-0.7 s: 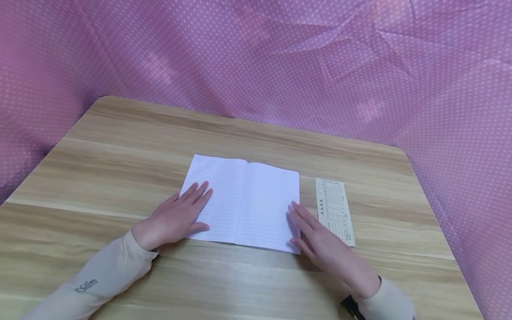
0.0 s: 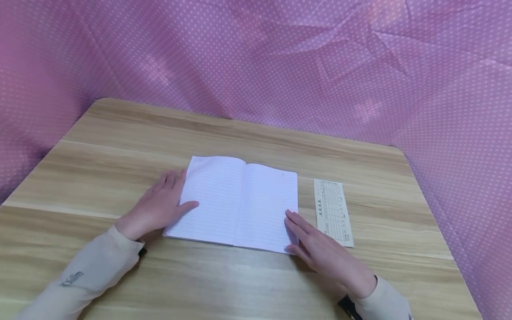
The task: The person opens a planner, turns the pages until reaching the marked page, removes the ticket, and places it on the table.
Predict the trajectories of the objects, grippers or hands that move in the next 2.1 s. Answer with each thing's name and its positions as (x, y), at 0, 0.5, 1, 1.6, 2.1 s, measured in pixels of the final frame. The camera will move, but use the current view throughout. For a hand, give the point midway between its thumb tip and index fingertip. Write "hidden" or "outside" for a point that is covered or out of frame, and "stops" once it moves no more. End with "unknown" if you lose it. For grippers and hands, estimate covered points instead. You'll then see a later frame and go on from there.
lined planner notebook with pale green cover: (238, 204) (238, 201) (237, 200) (257, 202) (265, 202)
left hand: (190, 186) (193, 177) (185, 170) (239, 161) (259, 196)
right hand: (283, 233) (283, 234) (283, 233) (262, 188) (277, 178)

